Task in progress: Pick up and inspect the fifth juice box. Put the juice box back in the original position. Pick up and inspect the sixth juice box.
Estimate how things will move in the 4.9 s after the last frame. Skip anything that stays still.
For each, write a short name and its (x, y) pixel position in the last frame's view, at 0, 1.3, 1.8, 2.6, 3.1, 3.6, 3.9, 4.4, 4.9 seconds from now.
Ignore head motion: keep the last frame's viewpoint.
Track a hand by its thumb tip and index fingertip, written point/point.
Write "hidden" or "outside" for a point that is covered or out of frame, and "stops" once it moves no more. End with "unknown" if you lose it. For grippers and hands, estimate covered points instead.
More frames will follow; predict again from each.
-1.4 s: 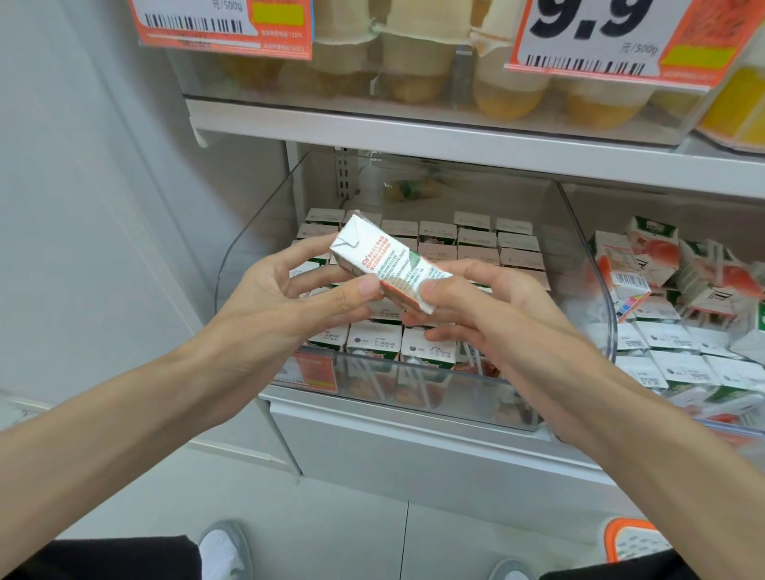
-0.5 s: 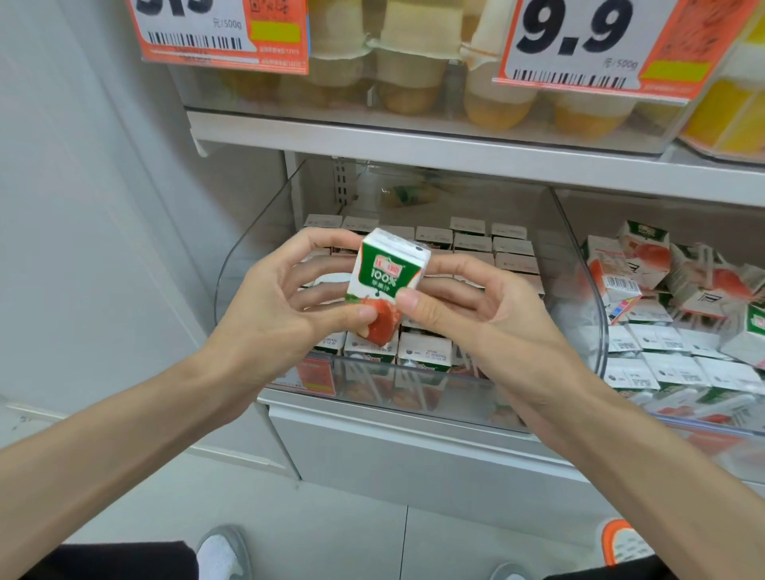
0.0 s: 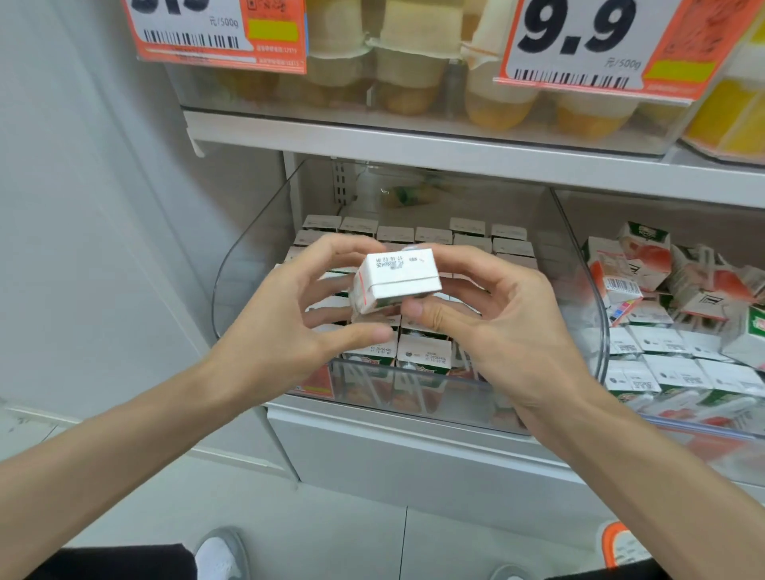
red apple juice box: (396, 282) (495, 314) (486, 327) (471, 366) stops
red apple juice box: hidden (539, 371) (539, 371) (539, 371) (539, 371) (537, 372) (536, 368) (573, 302) (420, 289)
left hand: (385, 338)/(389, 261) (458, 351)/(460, 291) (480, 356)/(485, 301) (497, 362)/(497, 339) (538, 385)/(526, 357) (528, 389)/(517, 359) (518, 380)/(515, 356) (534, 345)/(536, 268) (414, 323)/(428, 281)
right hand: (407, 313)/(408, 260) (518, 307)/(501, 270) (518, 327)/(500, 283) (550, 347)/(533, 334) (559, 347)/(544, 332) (548, 385)/(540, 351) (542, 384)/(536, 347) (580, 301)/(561, 277) (454, 297)/(466, 258)

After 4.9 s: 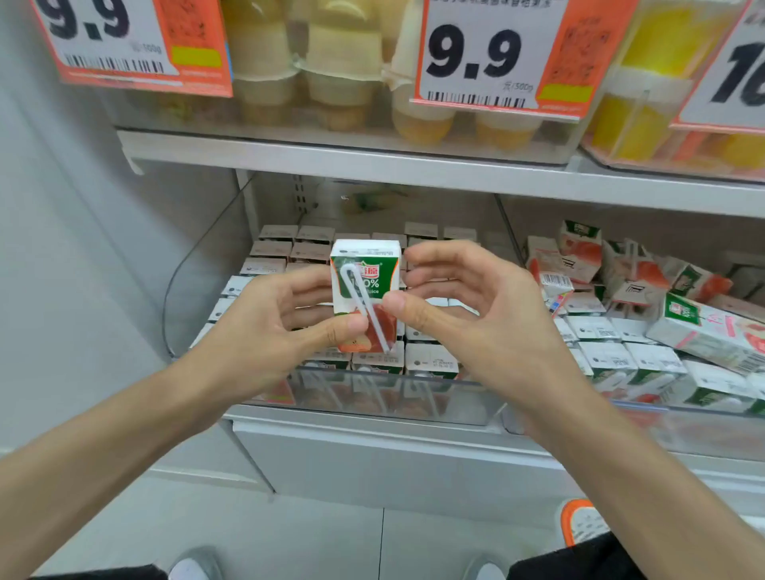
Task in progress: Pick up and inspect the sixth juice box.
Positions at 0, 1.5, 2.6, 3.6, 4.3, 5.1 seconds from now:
red apple juice box: (366, 294) (355, 304) (348, 279) (351, 298) (338, 290) (353, 305)
left hand: (361, 327)/(375, 286) (337, 308)/(369, 300) (329, 288)/(367, 285) (334, 302)/(365, 287) (321, 278)/(352, 297) (329, 287)/(338, 237)
right hand: (394, 301)/(407, 263) (355, 309)/(358, 293) (350, 314)/(359, 296) (356, 323)/(372, 288) (379, 294)/(370, 298) (363, 294)/(379, 277)

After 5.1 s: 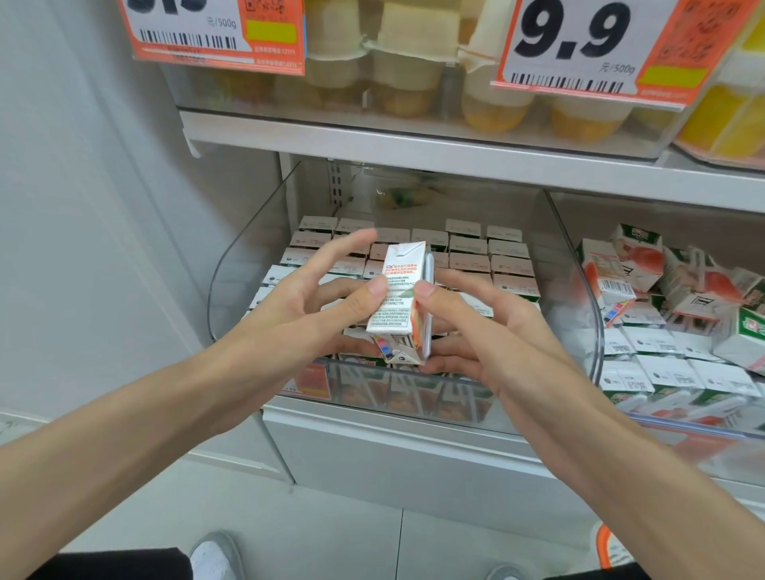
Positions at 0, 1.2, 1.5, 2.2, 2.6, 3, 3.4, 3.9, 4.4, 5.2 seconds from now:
red apple juice box: (402, 301) (405, 277) (406, 283) (392, 295) (412, 286) (418, 293) (417, 302) (408, 281) (392, 281) (407, 293)
left hand: (382, 281)/(390, 229) (407, 325)/(403, 241) (405, 322)/(399, 241) (405, 316)/(383, 270) (406, 328)/(392, 252) (406, 357)/(400, 223) (382, 341)/(411, 255) (388, 315)/(394, 267) (365, 285)/(392, 271) (391, 330)/(410, 271)
right hand: (416, 290)/(427, 273) (412, 332)/(415, 271) (419, 315)/(412, 276) (403, 334)/(403, 265) (424, 320)/(414, 267) (439, 294)/(437, 264) (443, 278)/(436, 253) (416, 319)/(416, 270) (416, 319)/(413, 292) (421, 311)/(440, 260)

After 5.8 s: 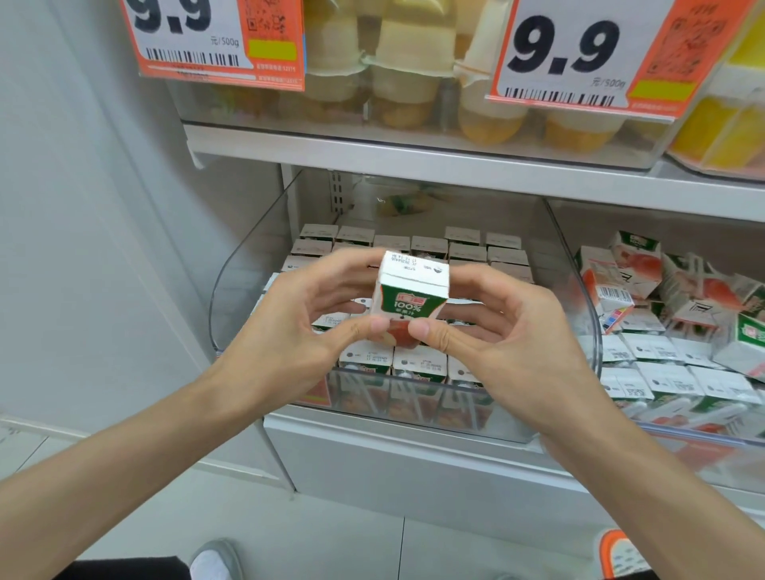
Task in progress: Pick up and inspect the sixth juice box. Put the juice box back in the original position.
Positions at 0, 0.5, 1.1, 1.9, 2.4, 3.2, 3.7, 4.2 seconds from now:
red apple juice box: (410, 295) (410, 299) (398, 280) (406, 286) (523, 325) (529, 369) (522, 360) (518, 380)
left hand: (383, 326)/(398, 266) (416, 364)/(410, 253) (392, 314)/(389, 264) (399, 337)/(392, 266) (490, 354)/(498, 306) (549, 392)/(532, 352) (514, 343)/(518, 332) (519, 347)/(510, 329)
right hand: (411, 330)/(419, 277) (438, 276)/(454, 250) (424, 319)/(430, 269) (433, 284)/(437, 258) (552, 311)/(520, 277) (547, 387)/(531, 334) (545, 375)/(528, 348) (539, 370)/(516, 332)

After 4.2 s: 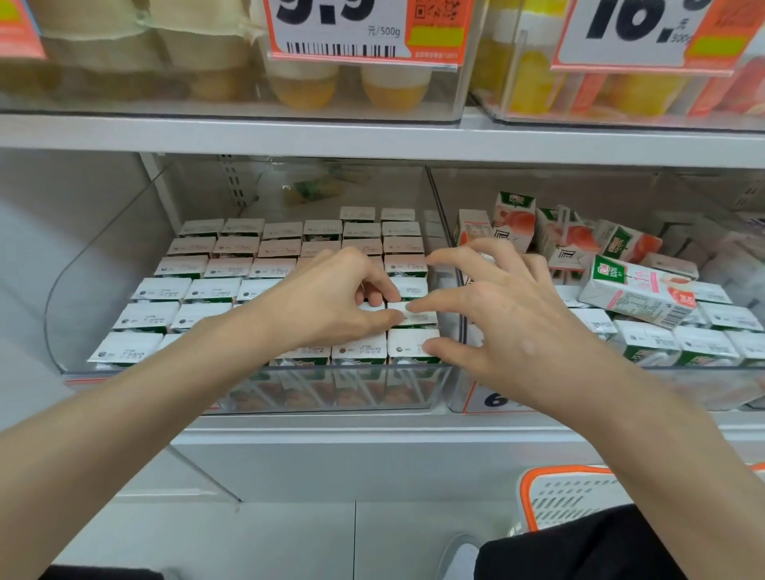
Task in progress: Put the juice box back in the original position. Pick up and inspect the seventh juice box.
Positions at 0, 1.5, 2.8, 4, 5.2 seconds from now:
juice box with yellow-orange fruit picture: (414, 315) (267, 290) (236, 291) (237, 277) (243, 272)
left hand: (405, 316)/(399, 300) (253, 305)/(263, 267) (223, 302)/(269, 290) (207, 283)/(233, 262) (219, 286)/(244, 270)
right hand: (415, 336)/(395, 302) (292, 296)/(310, 228) (281, 290)/(276, 300) (268, 288)/(276, 277) (278, 295)/(273, 280)

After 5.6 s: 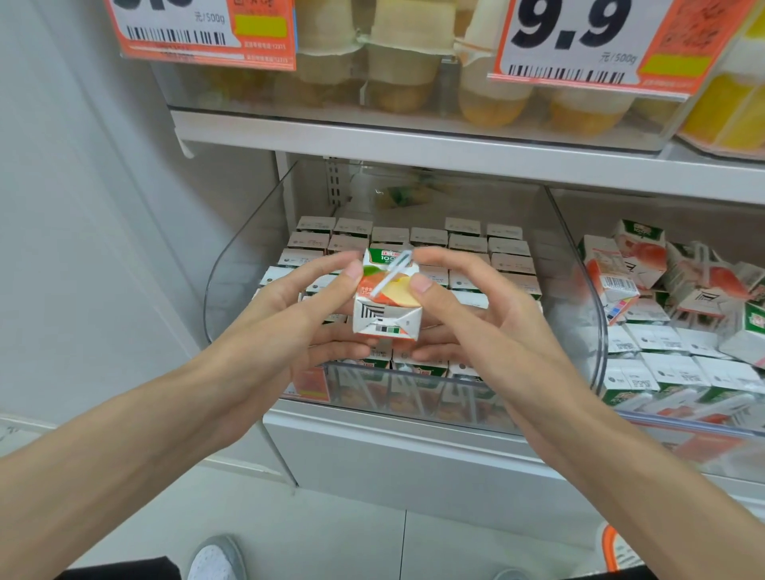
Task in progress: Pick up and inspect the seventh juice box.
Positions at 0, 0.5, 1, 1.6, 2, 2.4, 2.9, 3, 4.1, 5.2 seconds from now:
juice box with yellow-orange fruit picture: (388, 293) (387, 273) (401, 274) (408, 290) (395, 290) (394, 279) (394, 287) (400, 284) (408, 287) (403, 303)
left hand: (363, 267)/(376, 257) (370, 304)/(382, 253) (381, 306)/(386, 266) (357, 298)/(393, 235) (380, 317)/(397, 254) (386, 304)/(394, 258) (383, 310)/(388, 283) (380, 316)/(390, 284) (377, 304)/(386, 271) (399, 332)/(408, 273)
right hand: (414, 280)/(410, 254) (410, 314)/(417, 257) (419, 297)/(407, 264) (434, 273)/(441, 232) (436, 324)/(420, 252) (404, 312)/(403, 268) (421, 297)/(421, 274) (435, 287)/(427, 268) (425, 301)/(429, 272) (424, 287)/(413, 276)

